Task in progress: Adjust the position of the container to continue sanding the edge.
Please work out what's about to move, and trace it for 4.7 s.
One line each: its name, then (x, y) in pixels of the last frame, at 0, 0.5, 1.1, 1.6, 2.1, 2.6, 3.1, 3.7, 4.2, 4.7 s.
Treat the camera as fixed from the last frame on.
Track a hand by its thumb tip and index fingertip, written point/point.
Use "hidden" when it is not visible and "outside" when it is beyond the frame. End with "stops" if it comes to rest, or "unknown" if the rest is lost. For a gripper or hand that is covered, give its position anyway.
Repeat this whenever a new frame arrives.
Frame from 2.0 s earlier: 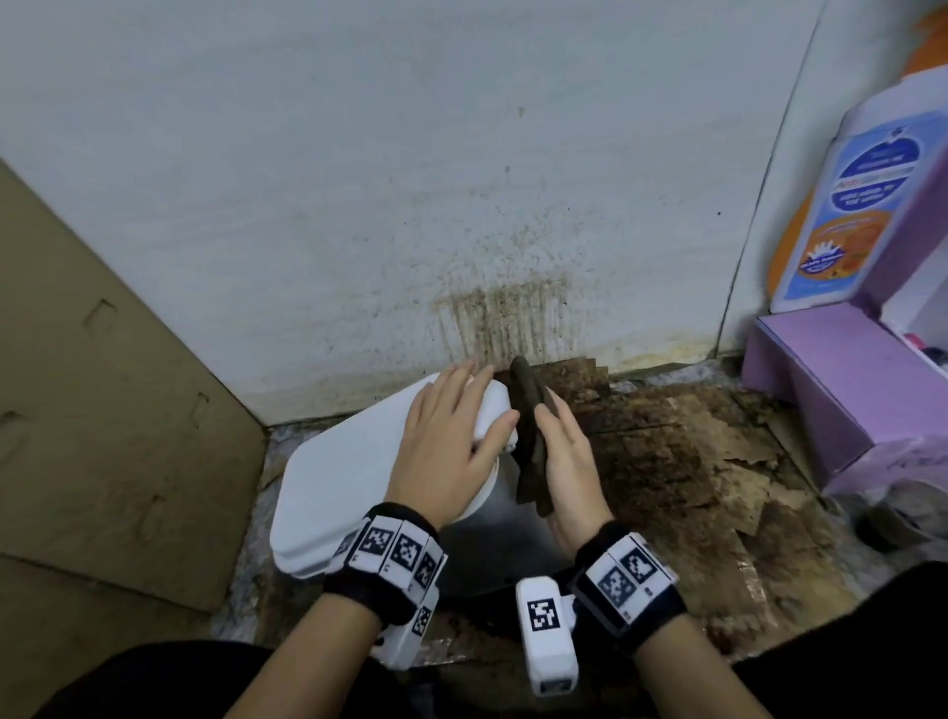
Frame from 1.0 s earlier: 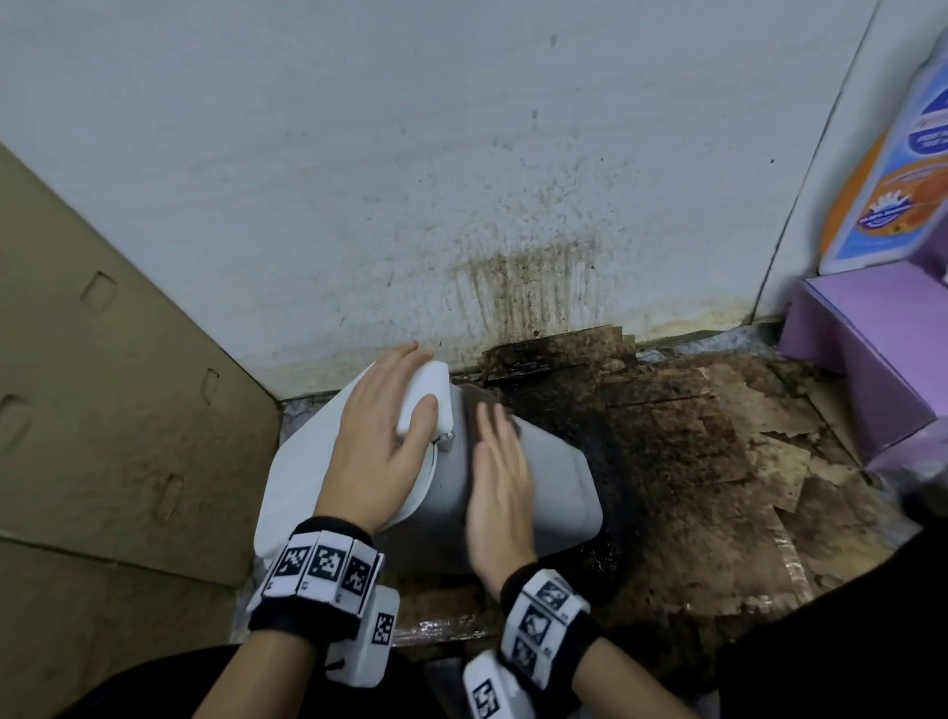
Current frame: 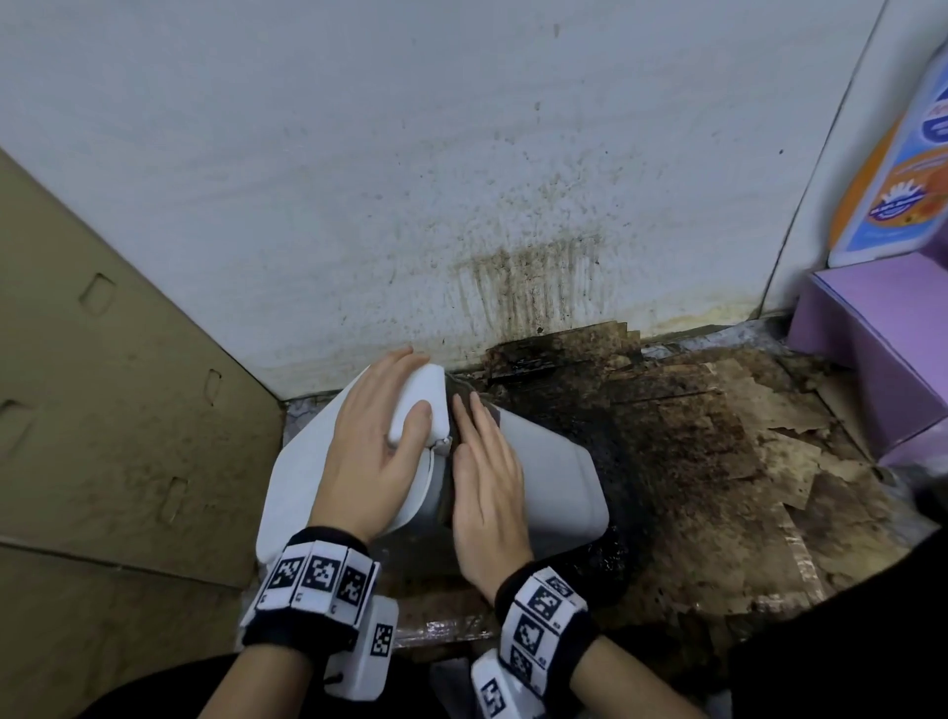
grey bin with white lid: (430, 477) (425, 476) (423, 480) (427, 480) (428, 484) (435, 483) (446, 484) (539, 474) (527, 479) (530, 467)
dark brown sandpaper: (459, 430) (557, 450) (549, 450) (463, 426) (575, 464) (512, 409) (552, 366) (672, 396) (682, 475) (667, 392)
left hand: (422, 402)/(423, 358) (421, 401)/(424, 357) (416, 405)/(420, 360) (428, 403)/(428, 358) (427, 407)/(431, 362) (465, 404)/(462, 353) (487, 376)/(481, 333) (407, 458)/(412, 490) (396, 396)/(413, 404) (398, 419)/(376, 452)
right hand: (465, 450)/(456, 397) (561, 458)/(558, 428) (553, 461)/(548, 426) (460, 452)/(448, 403) (576, 471)/(577, 444) (535, 422)/(523, 394) (568, 377)/(557, 337) (679, 379)/(676, 354) (700, 489)/(703, 447) (686, 383)/(666, 362)

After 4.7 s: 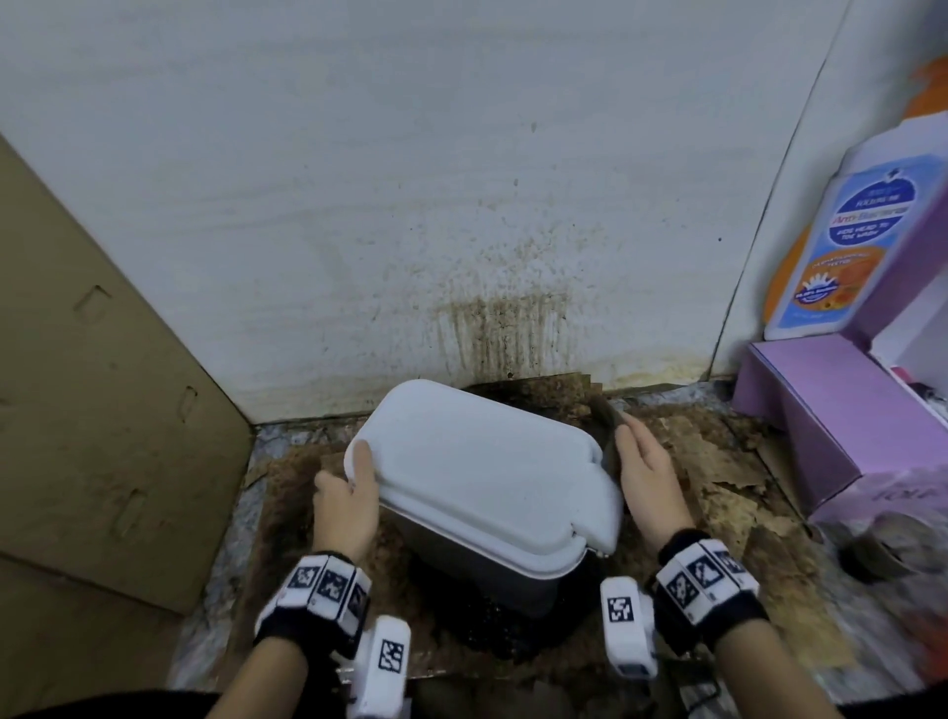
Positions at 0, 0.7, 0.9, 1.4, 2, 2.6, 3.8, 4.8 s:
grey bin with white lid: (483, 494) (501, 489) (507, 501) (468, 509) (413, 503) (407, 500) (401, 491) (399, 495)
dark brown sandpaper: (607, 433) (592, 520) (587, 528) (542, 503) (451, 514) (421, 497) (505, 472) (462, 472)
left hand: (366, 440)/(342, 472) (452, 433)/(430, 443) (461, 439)/(464, 439) (486, 483)/(472, 430) (392, 499)/(367, 448) (382, 502)/(360, 450) (387, 502)/(365, 448) (377, 504)/(357, 452)
right hand: (623, 426)/(608, 406) (609, 526)/(609, 493) (605, 532)/(601, 504) (558, 507)/(550, 475) (455, 536)/(455, 493) (417, 524)/(412, 481) (502, 471)/(509, 453) (457, 482)/(463, 450)

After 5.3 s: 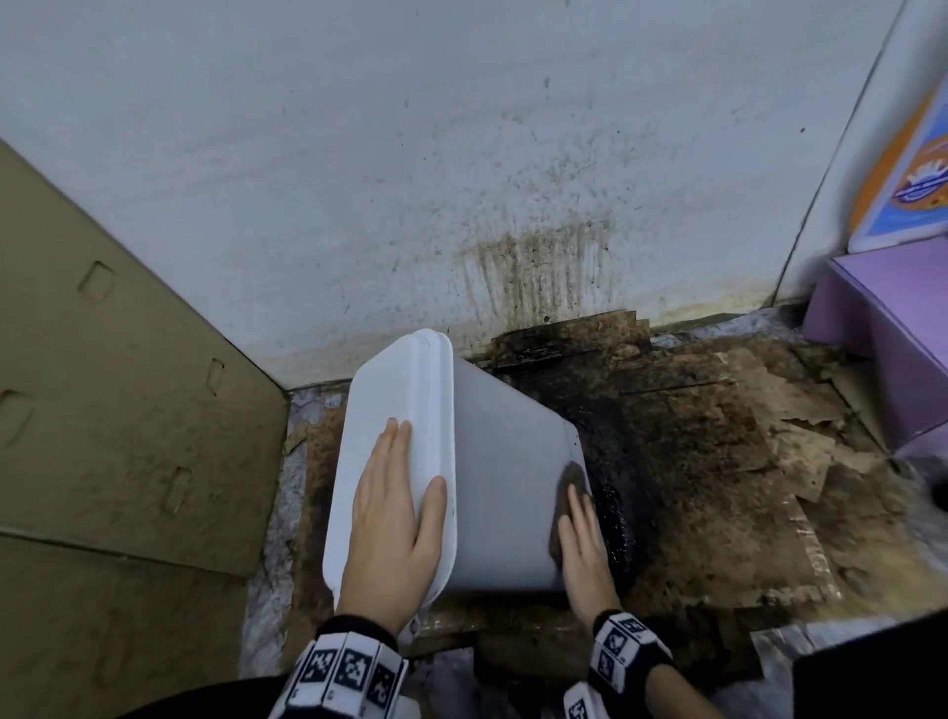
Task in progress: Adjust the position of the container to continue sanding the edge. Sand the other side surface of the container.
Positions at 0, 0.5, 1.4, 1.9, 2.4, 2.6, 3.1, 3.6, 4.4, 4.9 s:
grey bin with white lid: (452, 477) (467, 481) (480, 484) (495, 480) (550, 478) (551, 482) (562, 468) (556, 472) (561, 474) (549, 477)
dark brown sandpaper: (569, 504) (495, 479) (527, 479) (560, 430) (630, 422) (633, 427) (642, 479) (660, 411) (736, 428) (715, 437)
left hand: (436, 483)/(402, 422) (461, 479)/(427, 415) (479, 469)/(445, 411) (530, 453)/(499, 402) (471, 460)/(435, 444) (511, 469)/(485, 479) (509, 441)/(484, 414) (477, 441)/(449, 419) (424, 438)/(392, 407) (430, 432)/(408, 391)
right hand: (562, 517)/(563, 481) (497, 521)/(492, 473) (538, 493)/(529, 463) (553, 451)/(555, 407) (632, 431)/(635, 393) (634, 432)/(636, 392) (637, 482)/(664, 446) (666, 399)/(695, 373) (739, 410)/(748, 394) (738, 448)/(736, 423)

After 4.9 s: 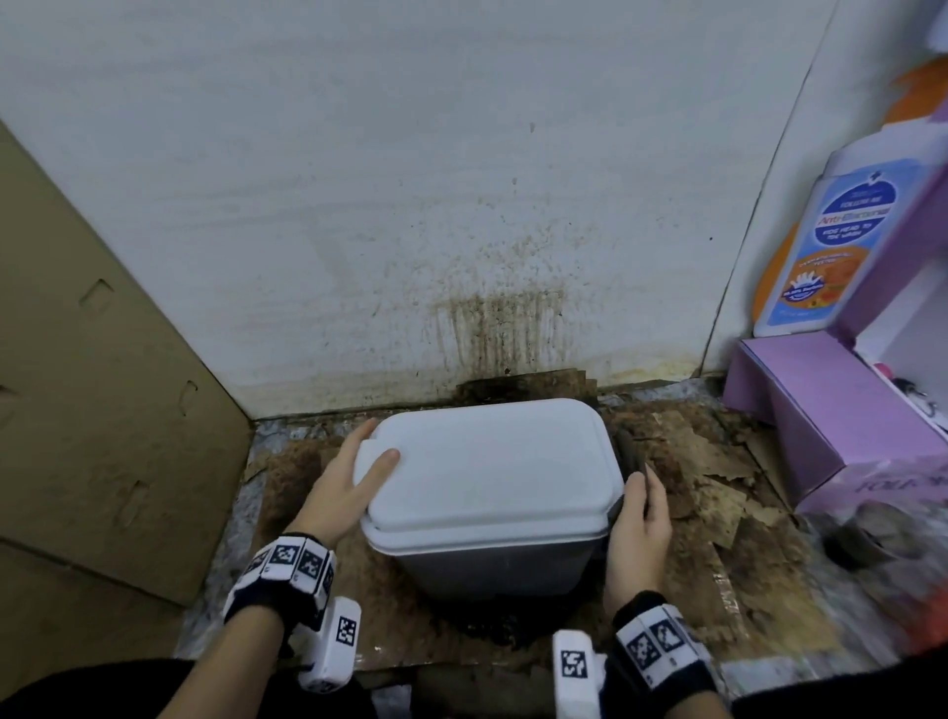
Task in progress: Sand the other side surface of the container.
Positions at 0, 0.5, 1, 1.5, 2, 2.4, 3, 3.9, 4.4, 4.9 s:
grey bin with white lid: (492, 494) (474, 491) (395, 482) (392, 481) (386, 484) (390, 484) (393, 483) stops
dark brown sandpaper: (627, 467) (606, 462) (527, 451) (448, 436) (485, 467) (471, 452) (441, 431) (455, 434) (466, 441) (531, 501)
left hand: (394, 447)/(377, 415) (498, 440)/(484, 396) (468, 434)/(446, 378) (404, 434)/(394, 382) (379, 434)/(372, 385) (386, 437)/(377, 385) (398, 434)/(388, 383) (408, 437)/(396, 385) (417, 440)/(406, 386) (425, 437)/(412, 384)
right hand: (642, 475)/(644, 457) (618, 458)/(616, 440) (549, 439)/(547, 418) (453, 460)/(453, 417) (485, 484)/(482, 450) (481, 480)/(474, 442) (441, 457)/(438, 413) (468, 456)/(461, 417) (483, 449)/(474, 415) (532, 518)/(529, 484)

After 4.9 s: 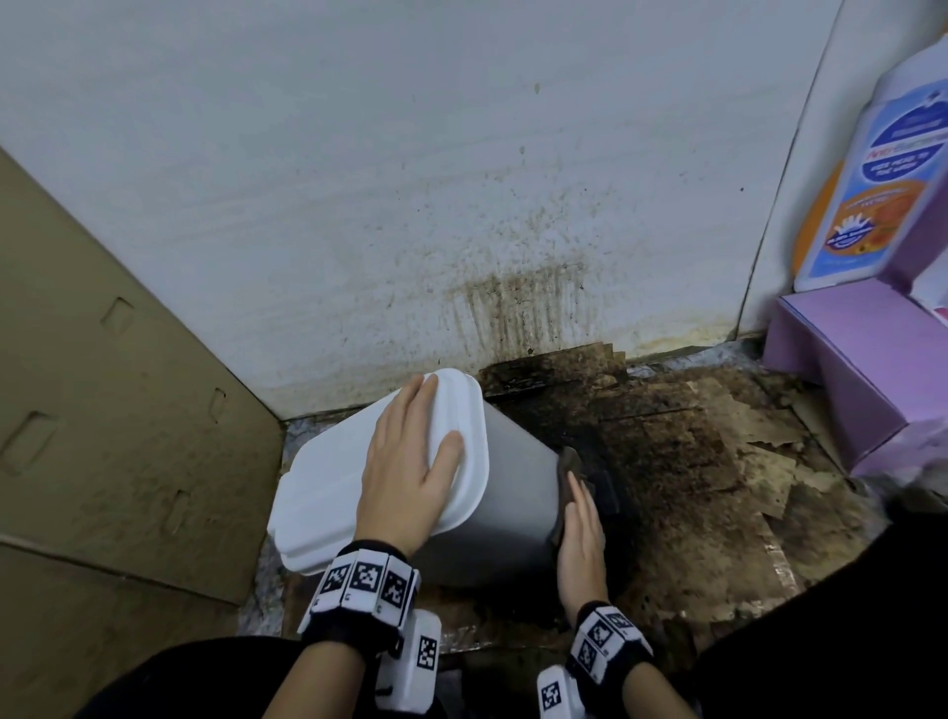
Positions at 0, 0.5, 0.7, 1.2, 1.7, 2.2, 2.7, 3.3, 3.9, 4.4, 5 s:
grey bin with white lid: (430, 480) (431, 478) (428, 479) (427, 479) (425, 481) (428, 479) (433, 479) (447, 481) (515, 486) (522, 475) (512, 470)
dark brown sandpaper: (567, 486) (490, 457) (553, 474) (481, 449) (562, 484) (500, 459) (523, 451) (550, 413) (639, 417) (668, 448) (645, 445)
left hand: (452, 432)/(433, 377) (447, 428)/(429, 375) (442, 429)/(424, 375) (435, 422)/(420, 373) (437, 429)/(423, 376) (436, 428)/(422, 376) (458, 429)/(443, 375) (532, 415)/(504, 365) (379, 459)/(356, 473) (392, 409)/(396, 427) (385, 400)/(359, 410)
right hand: (570, 504)/(564, 468) (500, 483)/(493, 436) (559, 491)/(552, 457) (483, 476)/(481, 429) (564, 499)/(559, 468) (511, 487)/(503, 444) (526, 467)/(521, 433) (564, 402)/(552, 376) (647, 411)/(641, 386) (677, 451)/(685, 420) (657, 452)/(659, 423)

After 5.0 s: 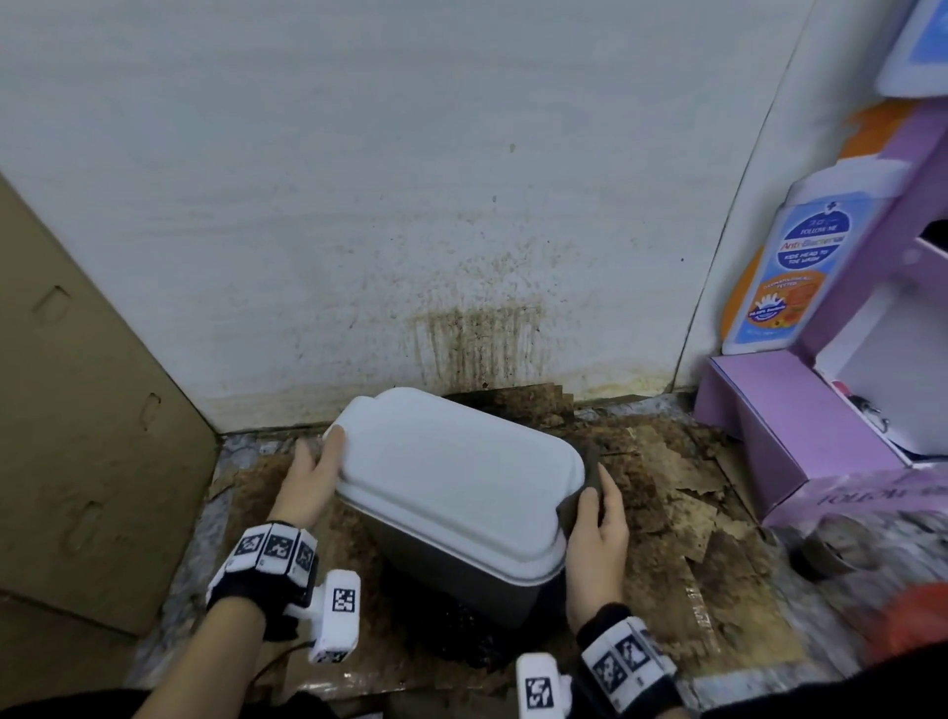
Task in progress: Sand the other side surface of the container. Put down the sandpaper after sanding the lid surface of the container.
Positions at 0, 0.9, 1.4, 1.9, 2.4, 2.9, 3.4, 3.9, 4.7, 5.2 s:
dark brown sandpaper: (582, 482) (557, 537) (522, 490) (449, 471) (435, 443) (447, 438) (449, 525) (453, 455) (508, 469) (874, 479)
left hand: (336, 419)/(308, 428) (430, 462)/(413, 437) (422, 488)/(398, 455) (453, 603)/(389, 487) (453, 602)/(391, 484) (452, 603)/(390, 487) (456, 606)/(394, 489) (428, 551)/(370, 482) (468, 446)/(444, 462) (836, 455)/(779, 457)
right hand: (593, 489)/(597, 462) (565, 548)/(567, 514) (532, 505)/(525, 459) (443, 493)/(431, 445) (437, 459)/(424, 425) (452, 449)/(434, 414) (457, 566)/(428, 517) (463, 470)/(446, 419) (544, 457)/(552, 470) (936, 478)/outside

